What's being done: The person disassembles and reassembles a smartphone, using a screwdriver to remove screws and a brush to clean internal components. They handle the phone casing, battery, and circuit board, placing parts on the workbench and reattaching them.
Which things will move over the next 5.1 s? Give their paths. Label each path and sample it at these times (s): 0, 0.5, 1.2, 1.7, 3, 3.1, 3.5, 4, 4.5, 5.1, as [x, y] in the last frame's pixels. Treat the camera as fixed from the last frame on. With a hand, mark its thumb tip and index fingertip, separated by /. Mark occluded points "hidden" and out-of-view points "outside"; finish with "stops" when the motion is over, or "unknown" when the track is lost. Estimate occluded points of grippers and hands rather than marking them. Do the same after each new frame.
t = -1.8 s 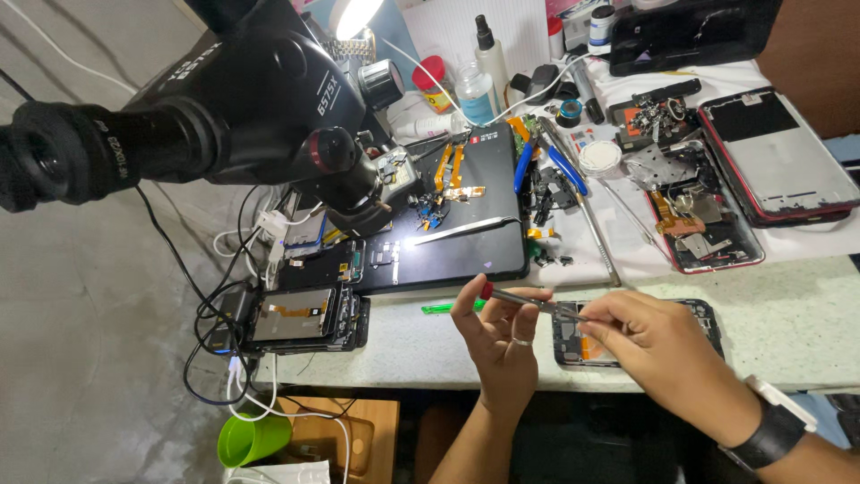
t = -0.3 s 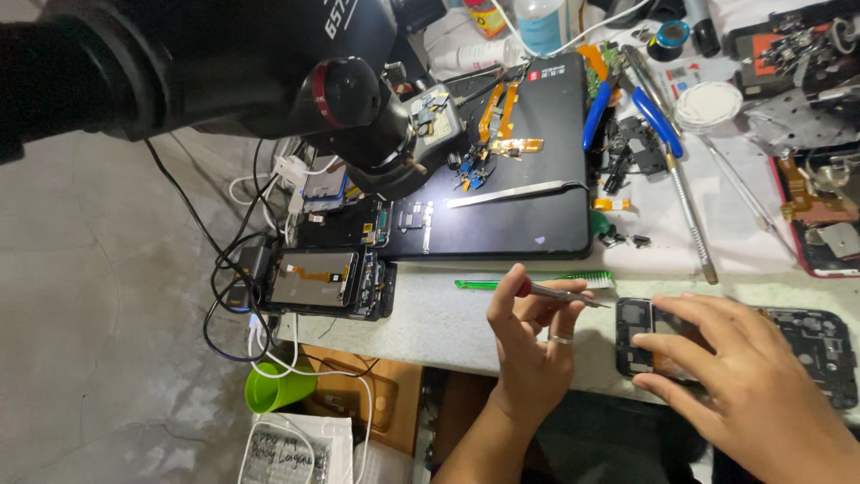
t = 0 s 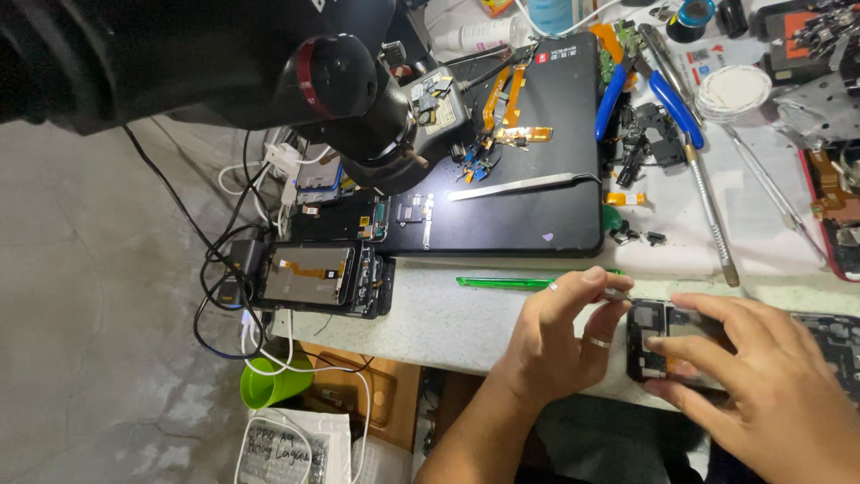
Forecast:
silver precision screwdriver with red cap: [611, 293] [617, 289] [638, 306] [656, 320] [650, 290] [654, 291] [670, 292] [681, 308] [692, 303] [680, 297]
left hand: [616, 305]/[593, 276] [619, 300]/[604, 267] [638, 310]/[639, 277] [666, 320]/[684, 290] [660, 291]/[657, 260] [676, 295]/[668, 259] [691, 301]/[682, 265] [706, 316]/[705, 281] [698, 310]/[700, 280] [699, 312]/[694, 268]
right hand: [664, 390]/[663, 345] [664, 388]/[656, 343] [655, 386]/[665, 347] [663, 405]/[690, 364] [655, 316]/[693, 258] [655, 316]/[695, 254] [657, 316]/[699, 250] [654, 322]/[686, 258] [656, 318]/[677, 267] [650, 315]/[675, 276]

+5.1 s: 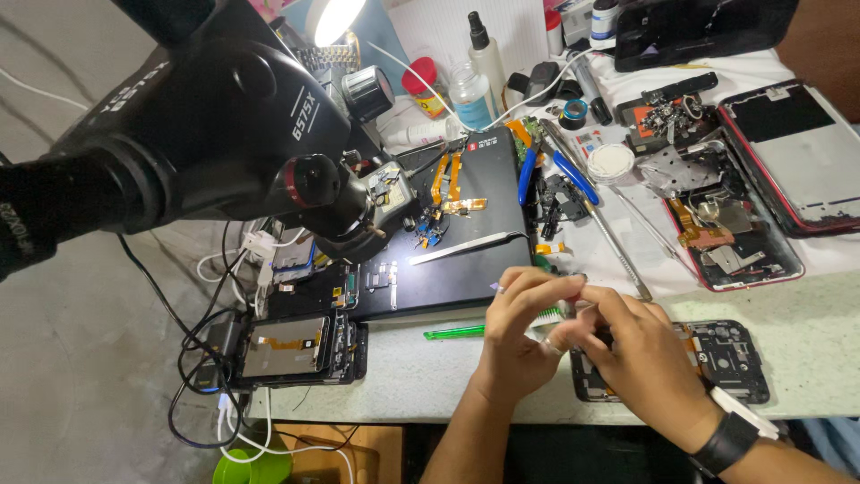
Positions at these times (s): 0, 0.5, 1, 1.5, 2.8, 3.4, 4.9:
silver precision screwdriver with red cap: [571, 307] [567, 309] [566, 308] [542, 303] [537, 293] [574, 312] [590, 329]
left hand: [586, 316]/[574, 284] [583, 315]/[570, 282] [573, 305]/[563, 273] [551, 296]/[517, 263] [533, 291]/[502, 250] [569, 308]/[556, 294] [590, 320]/[583, 295]
right hand: [571, 334]/[582, 300] [573, 335]/[580, 302] [576, 337]/[577, 311] [569, 343]/[577, 311] [590, 329]/[576, 317] [594, 364]/[599, 333] [590, 361]/[599, 334]

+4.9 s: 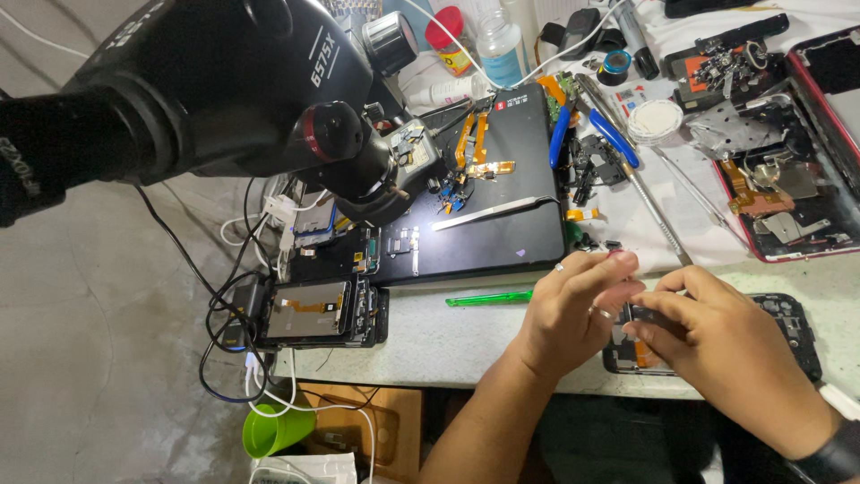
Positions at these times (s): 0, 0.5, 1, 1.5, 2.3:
left hand: [628, 287]/[625, 259] [647, 286]/[634, 261] [650, 290]/[642, 269] [649, 283]/[647, 260] [650, 288]/[646, 260]
right hand: [624, 330]/[635, 302] [630, 305]/[639, 293] [629, 305]/[639, 298] [633, 304]/[645, 299] [637, 315]/[654, 269]

